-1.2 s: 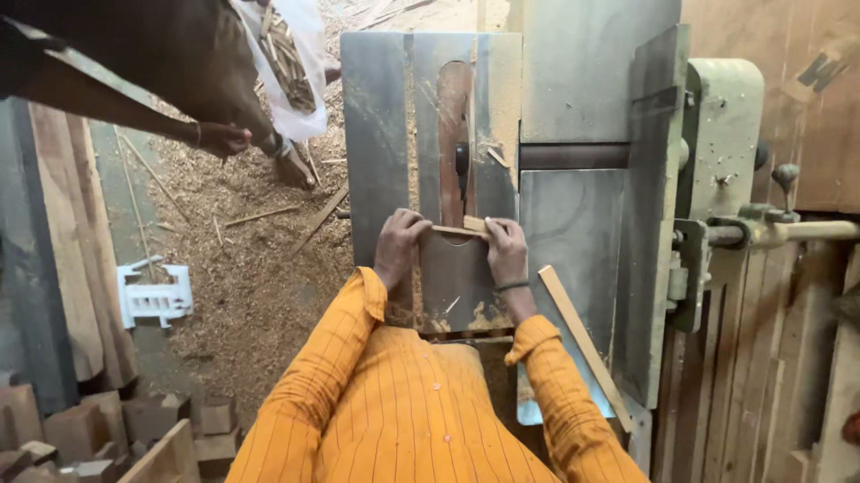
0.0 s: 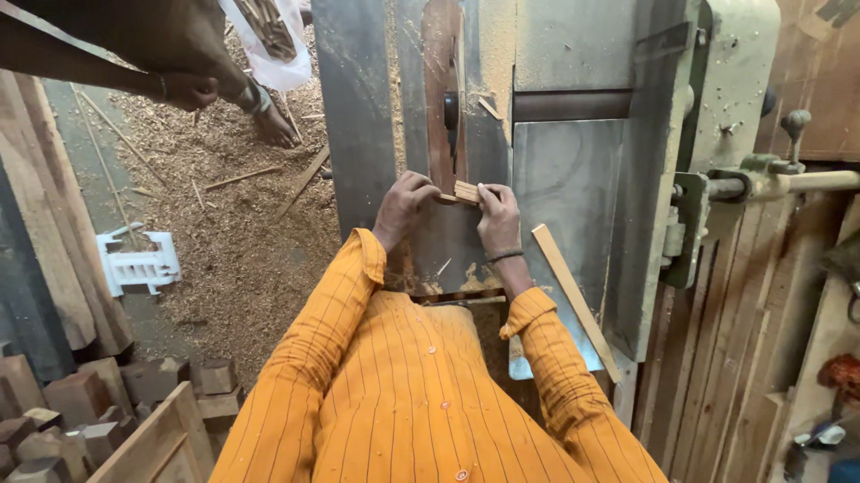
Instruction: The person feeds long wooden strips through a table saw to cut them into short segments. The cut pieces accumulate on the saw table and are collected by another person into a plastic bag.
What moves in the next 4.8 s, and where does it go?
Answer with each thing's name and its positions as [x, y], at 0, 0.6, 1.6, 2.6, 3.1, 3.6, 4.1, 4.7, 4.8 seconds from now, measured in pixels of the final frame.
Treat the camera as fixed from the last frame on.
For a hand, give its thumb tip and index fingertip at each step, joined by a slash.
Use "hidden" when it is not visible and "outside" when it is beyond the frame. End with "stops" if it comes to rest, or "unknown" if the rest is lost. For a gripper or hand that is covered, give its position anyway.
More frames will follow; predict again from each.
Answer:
thin wooden strip: [450, 199] [454, 181] [412, 206] hidden hidden hidden hidden hidden hidden
bunch of short wooden pieces: [468, 192] [470, 167] [467, 205] [414, 216] [394, 221] [353, 162] [336, 101] hidden hidden
left hand: [426, 199]/[437, 190] [414, 186]/[426, 172] [394, 210]/[394, 205] [408, 218]/[392, 192] [404, 220]/[395, 206] [369, 169]/[369, 155] [332, 168]/[343, 147] [271, 273]/[277, 272] [286, 288]/[292, 288]
right hand: [485, 200]/[481, 183] [484, 178]/[481, 158] [476, 216]/[480, 199] [401, 216]/[417, 208] [378, 207]/[396, 200] [350, 156]/[365, 149] [386, 274]/[386, 263] [425, 385]/[424, 382] [426, 382]/[427, 379]

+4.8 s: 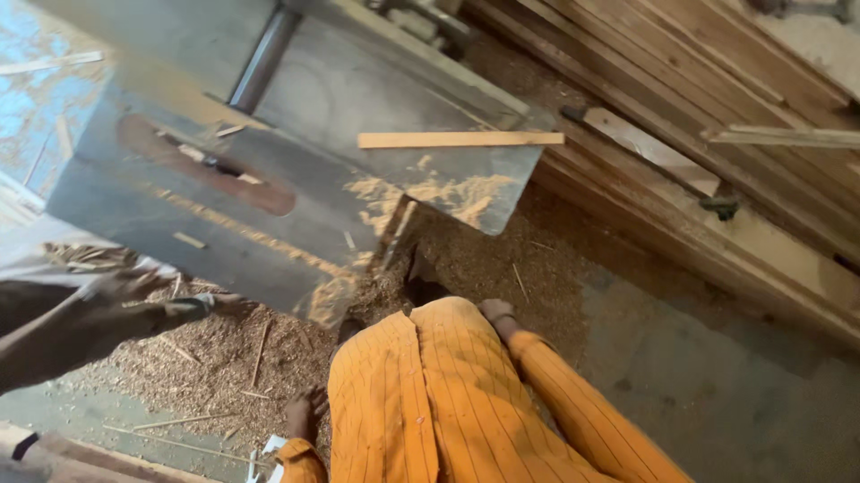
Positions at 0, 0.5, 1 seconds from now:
left hand: [309, 373]/[318, 368] [394, 341]/[388, 329] [533, 265]/[526, 251]
right hand: [468, 307]/[471, 305] [503, 240]/[508, 240] [606, 309]/[602, 313]

